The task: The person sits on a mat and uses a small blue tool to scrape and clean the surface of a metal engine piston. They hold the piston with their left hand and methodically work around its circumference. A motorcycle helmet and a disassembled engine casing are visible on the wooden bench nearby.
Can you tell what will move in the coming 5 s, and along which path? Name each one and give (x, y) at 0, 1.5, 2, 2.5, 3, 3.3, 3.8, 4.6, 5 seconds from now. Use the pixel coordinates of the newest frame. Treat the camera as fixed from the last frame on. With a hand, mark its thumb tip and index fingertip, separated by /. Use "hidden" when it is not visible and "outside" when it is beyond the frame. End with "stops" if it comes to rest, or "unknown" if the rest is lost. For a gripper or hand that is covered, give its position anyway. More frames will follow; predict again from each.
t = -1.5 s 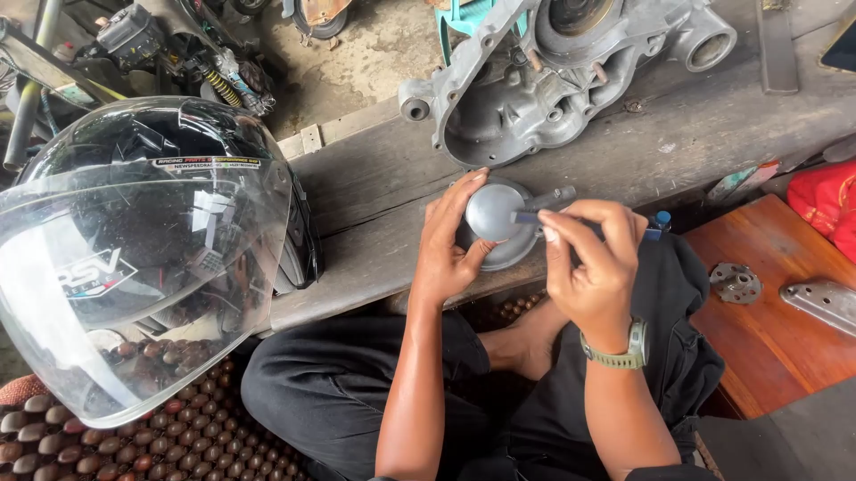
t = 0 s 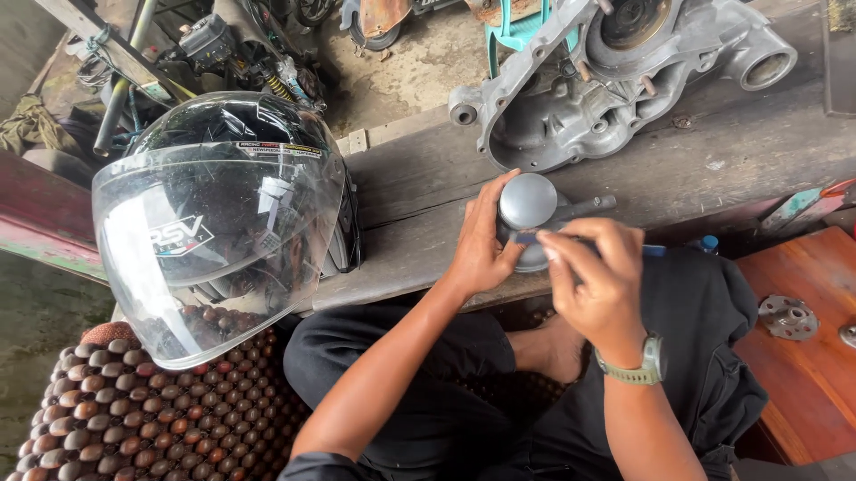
grey metal piston: (527, 203) (529, 210) (533, 212) stops
right hand: (553, 242)/(540, 235) (559, 241)/(546, 237) (576, 235)/(567, 229) (575, 235)/(566, 227) (571, 240)/(564, 235) (568, 242)/(561, 237) (582, 232)/(573, 224) (566, 243)/(558, 238) (565, 244)/(557, 240)

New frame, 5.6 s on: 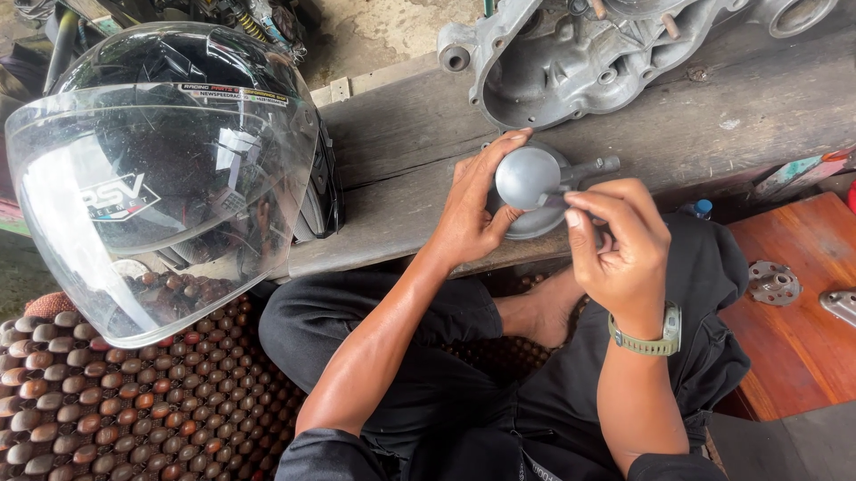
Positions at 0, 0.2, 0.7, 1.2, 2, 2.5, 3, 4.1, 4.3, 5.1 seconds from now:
right hand: (574, 205)/(567, 198) (576, 204)/(566, 197) (565, 208)/(554, 203) (569, 205)/(560, 201) (575, 203)/(567, 196) (565, 206)/(557, 200) (567, 202)/(558, 197) (560, 209)/(549, 204) (577, 202)/(568, 197) (583, 199)/(573, 191)

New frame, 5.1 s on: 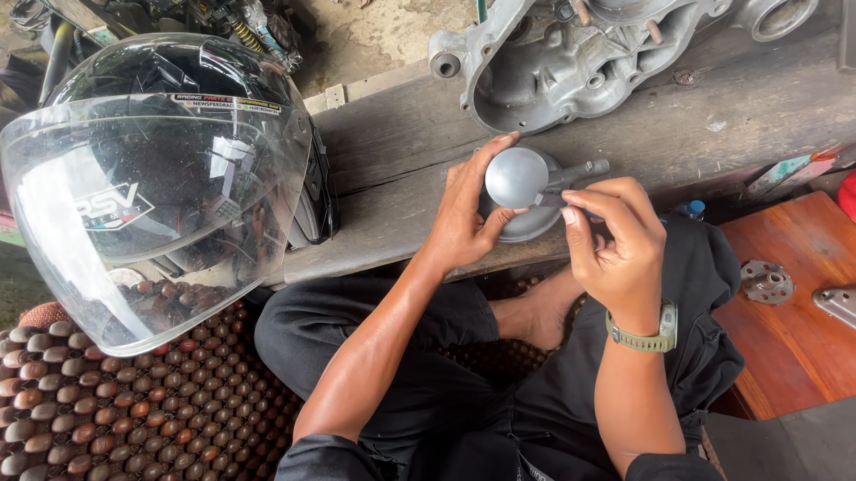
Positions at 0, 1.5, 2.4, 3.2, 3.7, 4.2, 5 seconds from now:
small blue scraper blade: (583, 210) (570, 213) (567, 214) (567, 211) (575, 208) (599, 200) (593, 190)
left hand: (528, 205)/(505, 135) (527, 206)/(506, 138) (523, 202)/(505, 135) (527, 204)/(503, 134) (530, 208)/(503, 135) (534, 209)/(504, 135) (531, 201)/(488, 123)
right hand: (572, 202)/(562, 194) (559, 207)/(551, 202) (553, 207)/(544, 202) (553, 207)/(542, 199) (558, 203)/(550, 196) (581, 192)/(574, 177) (581, 188)/(570, 171)

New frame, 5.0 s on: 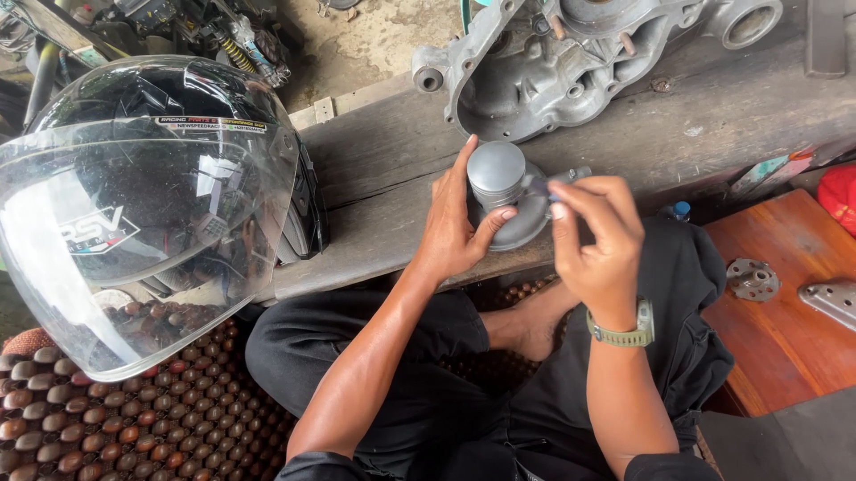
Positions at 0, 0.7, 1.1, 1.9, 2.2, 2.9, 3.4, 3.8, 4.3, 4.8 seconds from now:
small blue scraper blade: (572, 199) (589, 131) (579, 154) (562, 186) (583, 164) (574, 183) (590, 170) (596, 172) (612, 176) (593, 183)
right hand: (561, 197)/(549, 181) (562, 153)/(539, 140) (560, 162)/(537, 159) (535, 189)/(516, 189) (569, 164)/(545, 158) (546, 187)/(526, 185) (565, 168)/(545, 161) (572, 172)/(551, 163) (585, 170)/(567, 161) (565, 185)/(544, 174)

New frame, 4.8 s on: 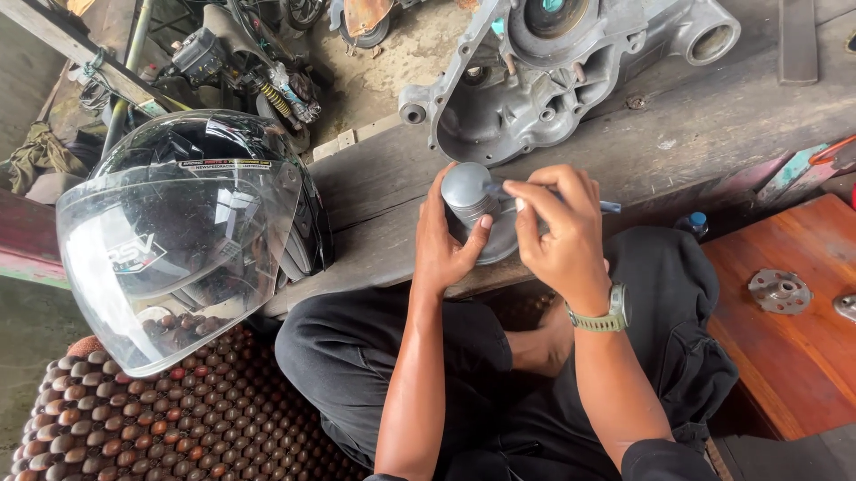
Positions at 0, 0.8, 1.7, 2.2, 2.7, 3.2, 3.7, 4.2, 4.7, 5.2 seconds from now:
small blue scraper blade: (551, 195) (526, 204) (529, 203) (542, 191) (527, 204) (533, 201) (532, 209) stops
right hand: (527, 197)/(505, 189) (508, 212)/(482, 204) (505, 209)/(485, 201) (518, 192)/(498, 186) (506, 212)/(486, 205) (518, 204)/(500, 190) (517, 205)/(501, 191) (509, 215)/(492, 205) (520, 205)/(502, 190) (518, 213)/(495, 198)

